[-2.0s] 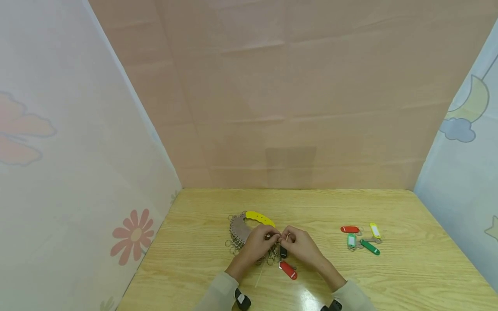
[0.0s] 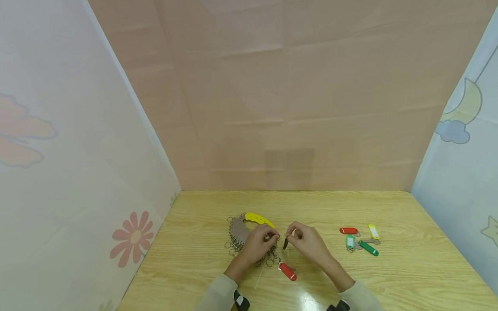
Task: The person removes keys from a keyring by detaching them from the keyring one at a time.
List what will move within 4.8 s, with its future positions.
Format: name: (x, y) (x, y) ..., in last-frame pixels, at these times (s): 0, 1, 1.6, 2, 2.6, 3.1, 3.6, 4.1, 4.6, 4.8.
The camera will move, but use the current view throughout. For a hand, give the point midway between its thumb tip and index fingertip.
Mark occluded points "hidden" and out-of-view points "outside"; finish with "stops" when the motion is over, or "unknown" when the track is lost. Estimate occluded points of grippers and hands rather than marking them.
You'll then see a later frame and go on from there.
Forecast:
key with black tag: (286, 244) (306, 235) (320, 230) (330, 230) (345, 230) (347, 234) (350, 241) stops
left hand: (284, 240) (282, 239) (282, 240) (283, 240) (282, 240) (282, 239) (280, 239) (279, 239) (280, 247) (282, 252)
right hand: (291, 240) (313, 230) (328, 226) (338, 225) (353, 225) (361, 230) (364, 232) (347, 232) (322, 241) (311, 246)

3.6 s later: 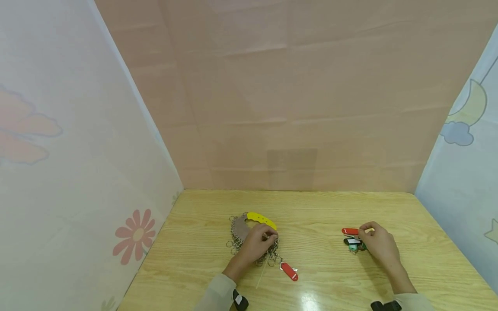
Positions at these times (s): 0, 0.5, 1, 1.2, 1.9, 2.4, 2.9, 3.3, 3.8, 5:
key with red tag: (289, 271) (289, 271) (289, 271) (289, 271) (289, 271) (290, 275) (292, 272) (290, 261) (282, 251) (280, 252)
left hand: (281, 239) (280, 239) (281, 247) (283, 252) (284, 261) (283, 261) (283, 264) (285, 254) (285, 247) (285, 246)
right hand: (367, 233) (350, 233) (324, 241) (313, 246) (286, 262) (284, 269) (286, 265) (287, 254) (287, 246) (288, 244)

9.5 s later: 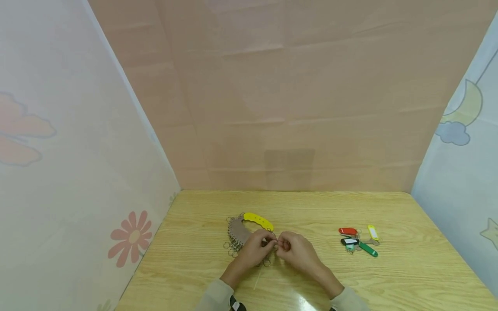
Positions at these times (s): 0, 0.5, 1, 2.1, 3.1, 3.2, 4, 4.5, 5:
key with red tag: hidden hidden hidden (281, 249) (301, 238) (303, 237) (327, 227) (346, 227) (356, 231)
right hand: (284, 254) (283, 251) (283, 252) (290, 248) (309, 235) (312, 234) (337, 225) (356, 225) (367, 228)

